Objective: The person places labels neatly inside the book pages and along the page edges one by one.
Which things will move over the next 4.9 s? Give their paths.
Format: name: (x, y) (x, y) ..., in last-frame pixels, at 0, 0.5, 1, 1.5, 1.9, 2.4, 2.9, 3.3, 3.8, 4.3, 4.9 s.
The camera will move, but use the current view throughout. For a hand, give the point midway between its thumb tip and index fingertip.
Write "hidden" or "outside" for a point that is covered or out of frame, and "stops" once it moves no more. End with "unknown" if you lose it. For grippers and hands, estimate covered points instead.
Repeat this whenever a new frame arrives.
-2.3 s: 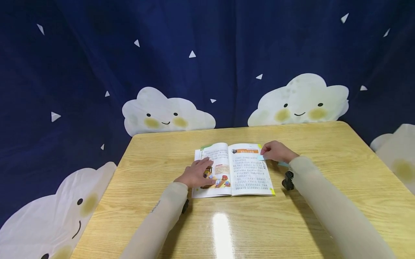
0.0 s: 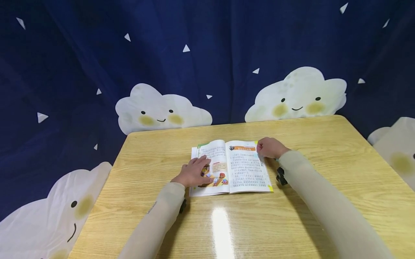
light blue sticky label: (256, 155) (256, 156) (260, 156) (261, 156) (265, 155) stops
right hand: (262, 154) (260, 157) (262, 157) (265, 154) (285, 150) (290, 155) (291, 159) stops

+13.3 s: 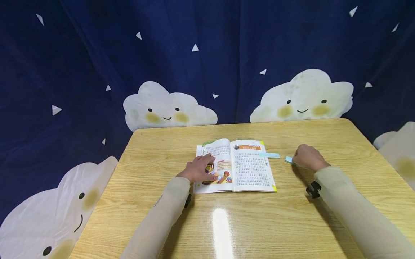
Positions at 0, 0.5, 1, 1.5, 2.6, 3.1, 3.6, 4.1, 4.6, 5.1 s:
light blue sticky label: (289, 159) (289, 159) (289, 159) (289, 159) (289, 159) (289, 159) (289, 159) (288, 159) (278, 162) (267, 162)
right hand: (301, 161) (300, 161) (300, 161) (301, 161) (301, 161) (301, 160) (301, 162) (292, 160) (281, 162) (270, 160)

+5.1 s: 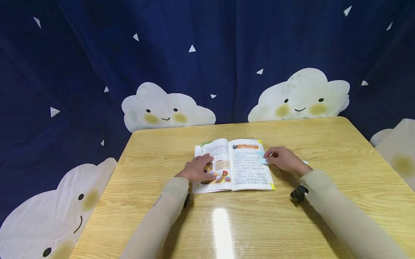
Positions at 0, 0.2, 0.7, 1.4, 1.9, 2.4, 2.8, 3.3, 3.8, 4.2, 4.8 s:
right hand: (268, 159) (268, 159) (267, 161) (267, 161) (267, 161) (266, 162) (265, 164) (266, 164) (265, 168) (283, 155) (298, 156)

